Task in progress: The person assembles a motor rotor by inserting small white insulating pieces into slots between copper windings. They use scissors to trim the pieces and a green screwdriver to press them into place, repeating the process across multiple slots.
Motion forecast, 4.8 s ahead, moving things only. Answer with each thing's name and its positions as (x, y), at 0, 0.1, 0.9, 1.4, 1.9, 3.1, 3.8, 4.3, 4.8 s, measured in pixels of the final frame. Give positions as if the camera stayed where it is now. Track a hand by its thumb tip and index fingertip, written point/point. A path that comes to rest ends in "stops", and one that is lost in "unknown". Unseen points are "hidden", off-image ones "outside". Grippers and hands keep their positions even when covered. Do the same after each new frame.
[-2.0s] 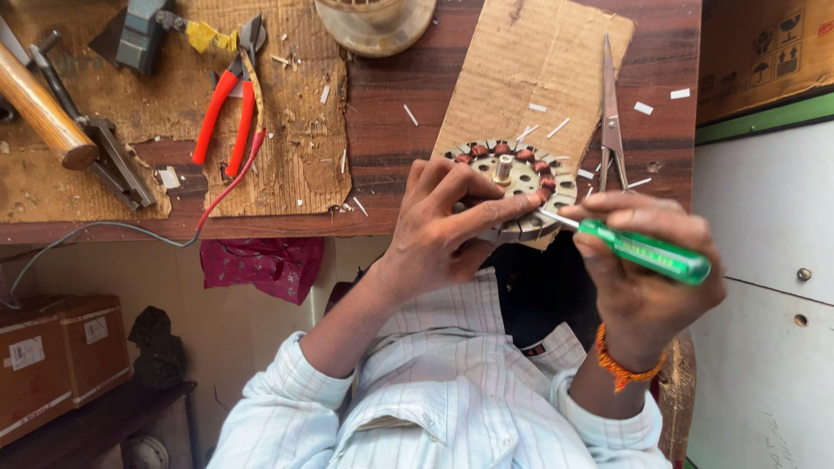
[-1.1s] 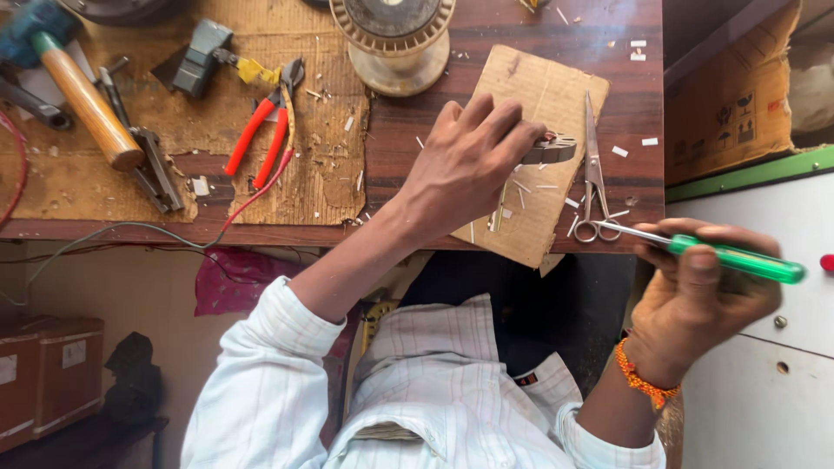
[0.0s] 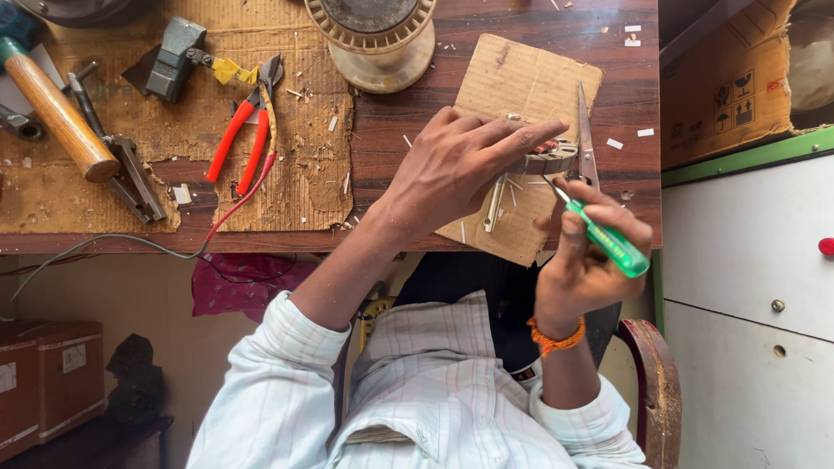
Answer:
green-handled screwdriver: (597, 232) (590, 236) (552, 150) (532, 105) stops
small white insulating piece: hidden hidden hidden hidden hidden (255, 141) (259, 141) (238, 132) (427, 256)
red-handled cutting pliers: (250, 122) (250, 122) (250, 122) (250, 122) (183, 107) (189, 110) stops
left hand: (512, 162)/(555, 113) (510, 162)/(555, 104) (177, 155)/(166, 147) (209, 124)/(208, 71) (211, 105)/(221, 80) (241, 140)/(244, 121) (270, 148)/(243, 123) (252, 130)/(218, 99) (421, 253)/(428, 192)

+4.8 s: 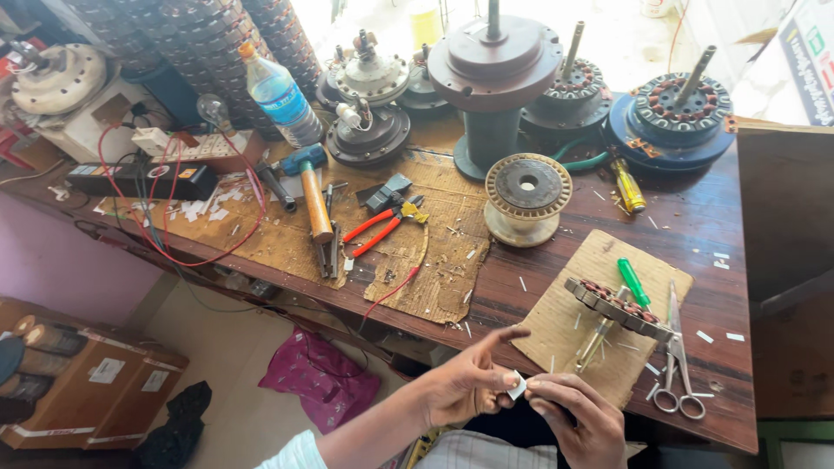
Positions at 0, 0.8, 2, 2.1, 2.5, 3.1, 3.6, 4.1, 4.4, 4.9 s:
steel scissors: (675, 352) (675, 352) outside outside outside outside outside (600, 437) (583, 438) (578, 425)
small white insulating piece: (516, 386) (552, 440) (606, 426) (608, 428) (604, 409) (608, 458) (618, 457) (600, 370) (590, 371) (576, 362)
left hand: (515, 377)/(529, 334) (547, 449)/(553, 431) (606, 418)/(608, 419) (607, 420)/(608, 420) (600, 396)/(603, 399) (597, 444)/(604, 435) (601, 463)/(617, 434) (597, 365)/(603, 357) (584, 363)/(592, 356) (570, 353)/(576, 344)
right hand: (531, 397)/(533, 378) (581, 445)/(592, 448) outside outside outside (619, 467)/(646, 460) outside/(658, 462) outside/(557, 440) outside/(544, 449) outside/(539, 450)

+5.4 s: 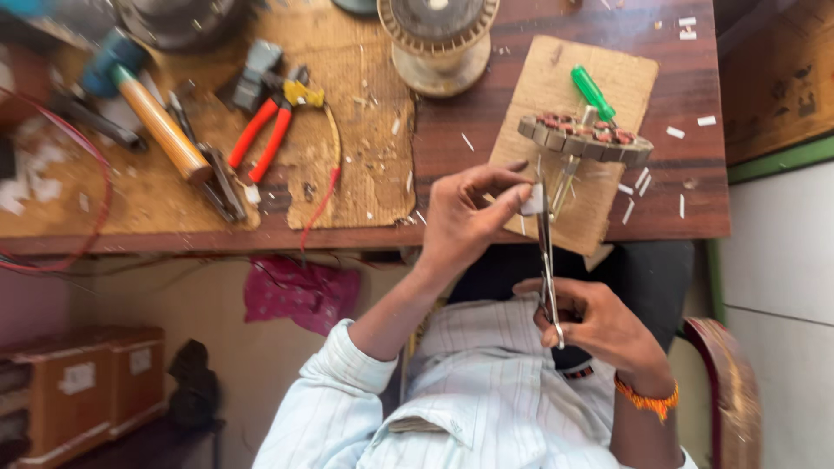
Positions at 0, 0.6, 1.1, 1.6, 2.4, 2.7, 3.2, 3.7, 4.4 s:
steel scissors: (547, 261) (544, 252) (549, 249) (710, 258) (672, 228) (588, 273) (593, 273) (589, 264) (434, 168)
small white insulating piece: (532, 199) (528, 198) (543, 196) (574, 204) (605, 227) (593, 214) (591, 211) (577, 201) (405, 181)
left hand: (521, 195)/(525, 185) (521, 190)/(525, 181) (542, 185)/(542, 180) (561, 202)/(563, 199) (594, 224)/(602, 211) (584, 208)/(588, 200) (590, 206)/(592, 198) (577, 194)/(579, 193) (396, 187)/(395, 177)
right hand: (540, 343)/(521, 293) (543, 327)/(521, 281) (533, 326)/(521, 287) (607, 312)/(596, 254) (595, 300)/(591, 253) (565, 351)/(548, 296) (572, 343)/(558, 301) (574, 331)/(565, 308) (459, 217)/(470, 191)

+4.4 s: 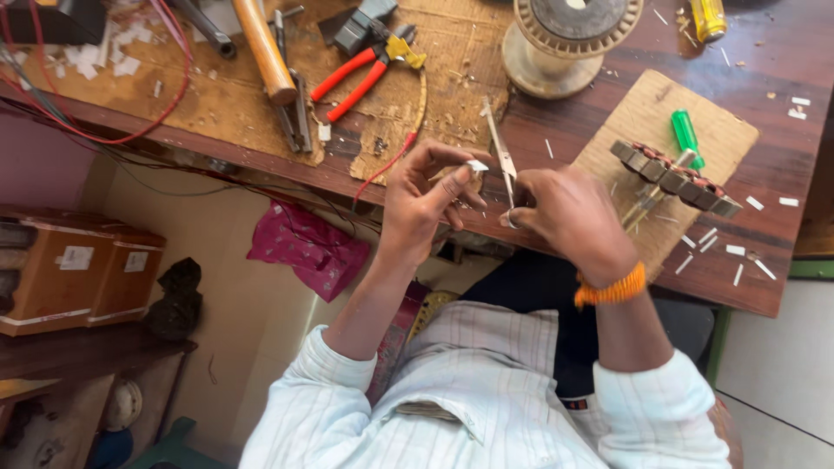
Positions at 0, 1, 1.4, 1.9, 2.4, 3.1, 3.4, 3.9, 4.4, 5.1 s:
steel scissors: (504, 163) (524, 142) stops
small white insulating piece: (477, 165) (537, 214) (540, 226) (546, 204) (558, 196) (561, 200) (553, 219) (563, 231) (534, 217) (541, 219)
left hand: (467, 168)/(468, 159) (533, 212)/(534, 207) (537, 221)/(535, 221) (540, 199)/(545, 192) (557, 203)/(559, 191) (555, 197)/(561, 186) (550, 214)/(555, 207) (554, 227)/(555, 222) (520, 214)/(520, 212) (534, 220)/(538, 209)
right hand: (511, 217)/(529, 196) (544, 226)/(550, 213) (555, 241)/(561, 228) (561, 202)/(564, 190) (556, 200)/(572, 181) (564, 205)/(577, 193) (559, 228)/(575, 220) (569, 240)/(579, 230) (539, 224)/(549, 206) (543, 221)/(551, 211)

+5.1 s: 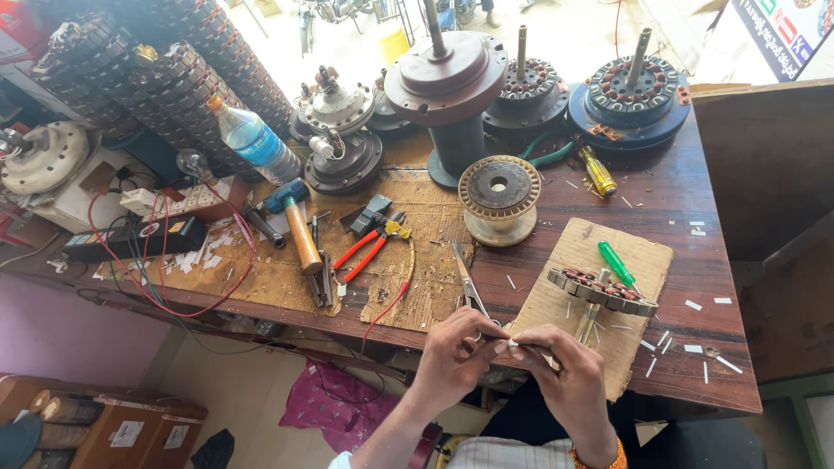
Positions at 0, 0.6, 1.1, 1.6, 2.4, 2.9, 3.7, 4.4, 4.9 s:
small white insulating piece: (511, 344) (510, 359) (514, 367) (596, 384) (606, 383) (502, 376) (540, 434) (662, 382) (723, 371)
left hand: (503, 345)/(502, 335) (511, 368)/(512, 348) (508, 368)/(503, 359) (555, 337)/(568, 291) (598, 322)/(620, 286) (594, 334)/(620, 266) (499, 295)/(510, 274) (658, 158)/(662, 150) (587, 356)/(640, 290)
right hand: (516, 347)/(520, 337) (526, 358)/(523, 357) (522, 364)/(517, 362) (602, 380)/(605, 380) (615, 383)/(615, 379) (523, 352)/(519, 347) (545, 417)/(549, 413) (673, 390)/(674, 383) (734, 378)/(735, 381)

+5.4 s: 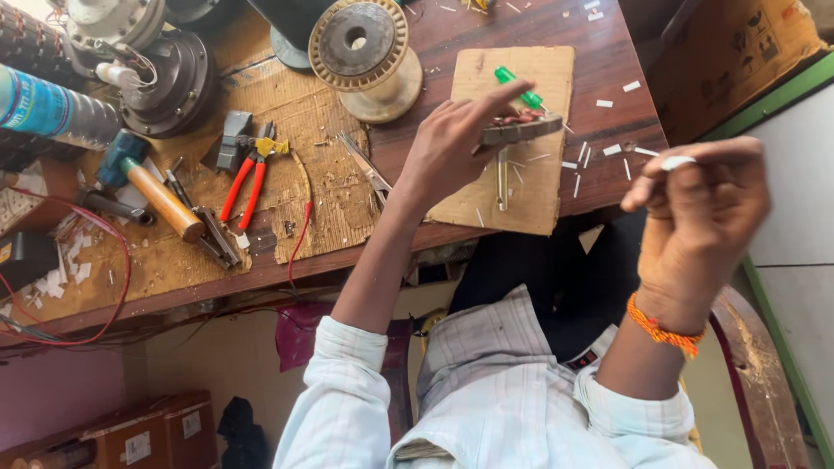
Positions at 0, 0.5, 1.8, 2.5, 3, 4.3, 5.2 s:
motor rotor with copper windings and shaft: (513, 129) (509, 126) (511, 90) (517, 104) (513, 116) (549, 110) (516, 155)
small white insulating piece: (676, 163) (552, 141) (528, 133) (540, 116) (543, 128) hidden hidden
left hand: (507, 148)/(526, 80) (514, 149)/(495, 54) (521, 117)/(523, 82) (534, 126)/(538, 87) (530, 134)/(549, 91) (549, 137)/(537, 128) (522, 188)/(507, 134)
right hand: (686, 166)/(684, 178) (556, 143)/(568, 141) (532, 131)/(545, 122) (549, 117)/(552, 105) (550, 129)/(559, 116) (573, 128)/(560, 114) (522, 175)/(535, 128)

